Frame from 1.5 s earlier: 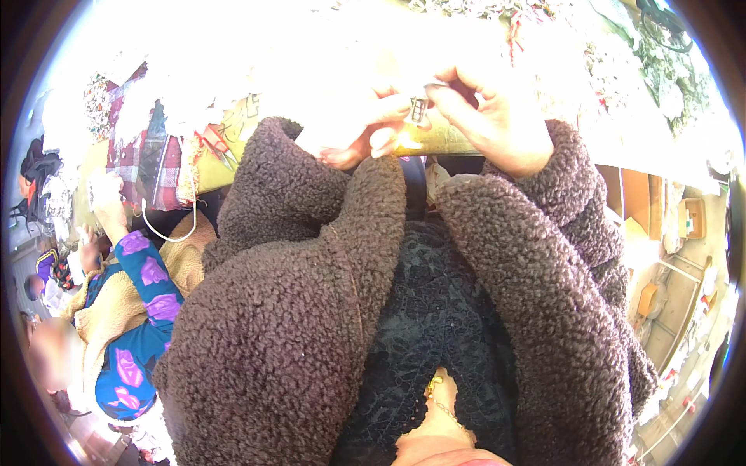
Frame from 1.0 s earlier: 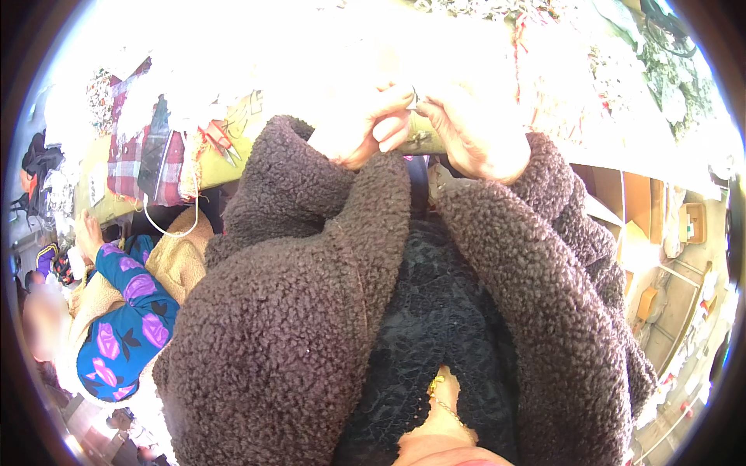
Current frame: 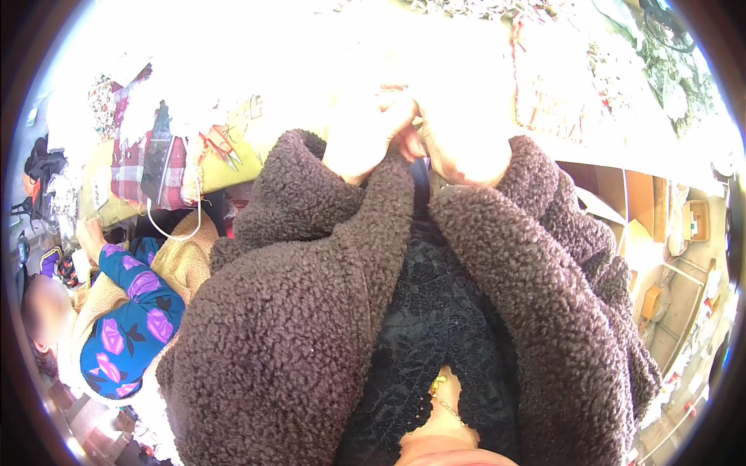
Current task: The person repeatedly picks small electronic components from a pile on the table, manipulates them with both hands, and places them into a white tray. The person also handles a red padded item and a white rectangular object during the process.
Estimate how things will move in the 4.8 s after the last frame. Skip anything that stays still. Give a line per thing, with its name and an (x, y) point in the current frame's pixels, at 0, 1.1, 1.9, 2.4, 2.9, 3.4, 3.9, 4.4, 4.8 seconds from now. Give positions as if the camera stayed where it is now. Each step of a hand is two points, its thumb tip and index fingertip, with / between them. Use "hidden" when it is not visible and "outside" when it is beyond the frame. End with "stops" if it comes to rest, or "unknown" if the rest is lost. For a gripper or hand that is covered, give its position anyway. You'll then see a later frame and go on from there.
LED wire string with small white battery case: (415, 116) (435, 105) (433, 110) (574, 84) hidden hidden hidden hidden hidden
LED wire string with small white battery case: hidden hidden hidden hidden hidden hidden (446, 47) (434, 78) (437, 77)
left hand: (410, 102)/(417, 118) (425, 91)/(439, 102) (423, 96)/(434, 111) (388, 69)/(391, 63) (308, 42)/(310, 31) (368, 38)/(375, 29) (414, 42)/(415, 58) (423, 79)/(416, 76) (385, 60)/(412, 58)
right hand: (439, 127)/(428, 108) (531, 88)/(536, 84) (445, 113)/(445, 98) (544, 52)/(556, 28) (518, 73)/(515, 52) (458, 31)/(476, 37) (452, 59)/(453, 41) (447, 88)/(443, 69) (455, 73)/(452, 56)

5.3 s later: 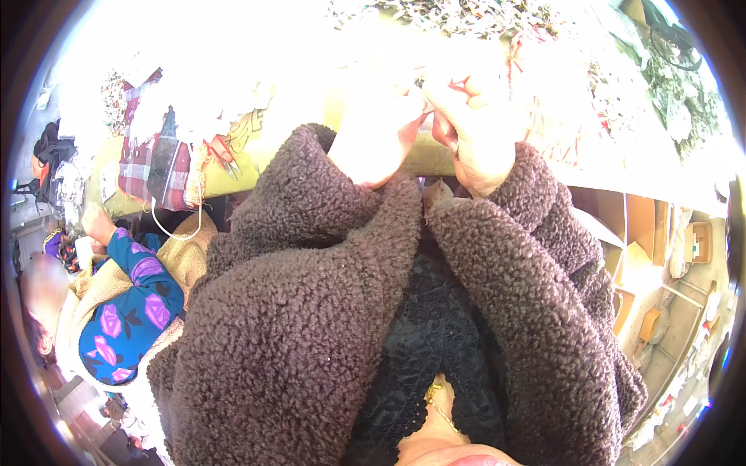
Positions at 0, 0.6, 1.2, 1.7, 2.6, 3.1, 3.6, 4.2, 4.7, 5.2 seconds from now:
LED wire string with small white battery case: (421, 83) (433, 66) (417, 92) (416, 103) (382, 81) (382, 77) (380, 77) (379, 85) (379, 89) (382, 97)
left hand: (420, 114)/(422, 102) (420, 87)/(414, 65) (402, 78)/(404, 83) (405, 97)/(411, 95) (347, 82)/(364, 86) (341, 81)/(366, 79) (365, 91)/(374, 78) (363, 77)/(385, 75) (366, 83)/(383, 78) (352, 91)/(363, 77)
right hand: (435, 93)/(441, 91) (452, 65)/(460, 78) (429, 95)/(433, 86) (432, 106)/(441, 99) (422, 70)/(425, 61) (434, 62)/(436, 54) (439, 64)/(444, 54) (392, 79)/(386, 67) (385, 79)/(391, 72) (446, 99)/(448, 89)

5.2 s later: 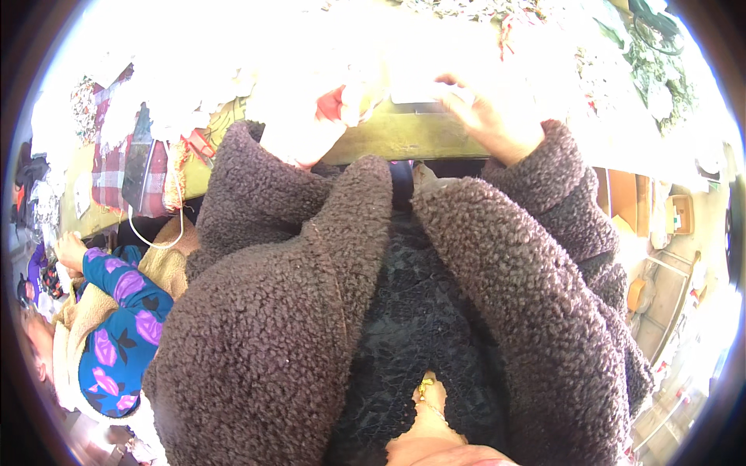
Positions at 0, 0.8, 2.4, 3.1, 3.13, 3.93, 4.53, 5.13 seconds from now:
LED wire string with small white battery case: (371, 91) hidden (360, 107) (337, 94) (339, 97) (380, 129) (373, 100) (379, 111)
left hand: (337, 85)/(349, 69) (273, 89)/(280, 83) (343, 102)/(369, 95) (327, 91)/(351, 87) (326, 90)/(351, 85) (372, 118)/(389, 120) (367, 108)/(373, 92) (379, 100)/(394, 97)
right hand: (439, 92)/(440, 81) (600, 131)/(604, 129) (377, 92)/(377, 79) (353, 101)/(346, 90) (349, 102)/(340, 88) (390, 120)/(379, 108) (396, 108)/(394, 87) (402, 116)/(392, 98)

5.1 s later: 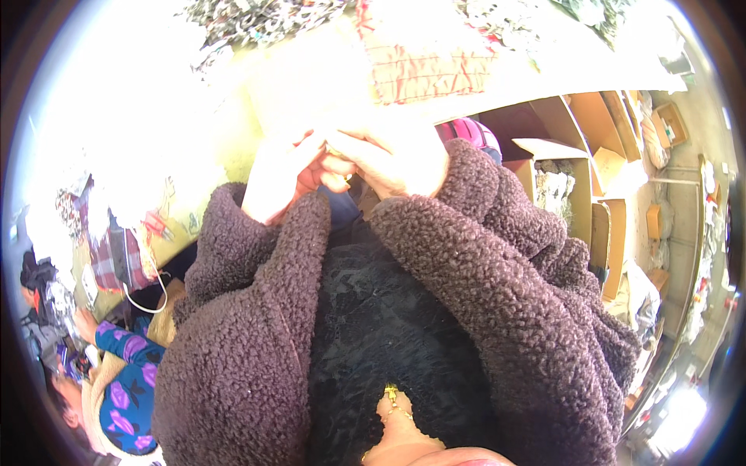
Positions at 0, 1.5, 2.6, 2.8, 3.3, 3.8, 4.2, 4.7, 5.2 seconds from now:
LED wire string with small white battery case: (325, 142) (340, 151) hidden hidden hidden hidden hidden hidden hidden
left hand: (321, 130)/(342, 121) (330, 138)/(353, 131) (366, 137)/(373, 134) (364, 136)/(374, 133) (362, 130)/(374, 129) (366, 129)/(376, 126) (365, 126)/(377, 127) (363, 128)/(376, 127) (359, 129)/(373, 126)
right hand: (349, 142)/(335, 126) (355, 139)/(339, 132) outside outside unknown

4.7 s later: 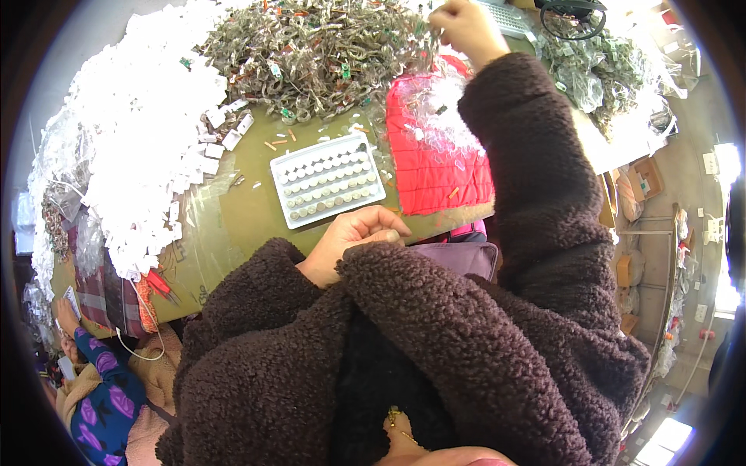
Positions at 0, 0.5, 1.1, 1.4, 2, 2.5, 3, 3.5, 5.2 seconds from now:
bunch of coiled LED wire strings: hidden hidden hidden hidden (383, 52) (389, 56) (515, 3) (590, 30) hidden
left hand: (395, 237)/(405, 234) (391, 237)/(402, 233) (393, 239)/(403, 236) (394, 241)/(404, 239) (394, 242)/(404, 241) (393, 243)/(404, 243) (389, 242)/(401, 241) (390, 80)/(363, 14) unknown
right hand: (433, 18)/(439, 17) outside (442, 38)/(440, 31) (419, 25)/(419, 22) (384, 45)/(389, 38) (393, 57)/(400, 49) outside (638, 9)/(618, 16) unknown

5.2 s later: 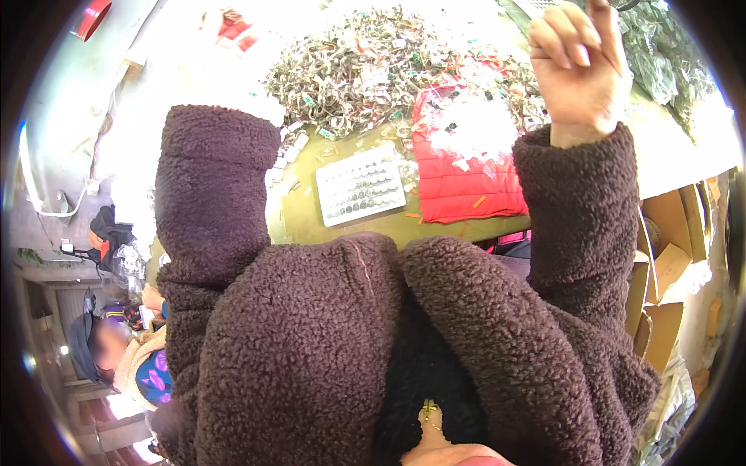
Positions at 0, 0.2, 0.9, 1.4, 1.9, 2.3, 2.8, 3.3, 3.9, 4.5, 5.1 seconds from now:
bunch of coiled LED wire strings: (217, 21) (204, 3) outside (465, 24) (457, 26) (456, 21) (465, 32) (471, 23) (488, 31) (505, 32) (468, 21)
left hand: (212, 12)/(224, 9) (183, 8)/outside outside (402, 57)/(407, 27) outside outside (311, 40)/(305, 40) (321, 36)/(326, 20) (360, 60)/(364, 53) outside outside
right hand: (618, 17)/(598, 1) (606, 28)/(590, 19) (345, 7)/(355, 9) outside outside outside outside outside outside outside outside

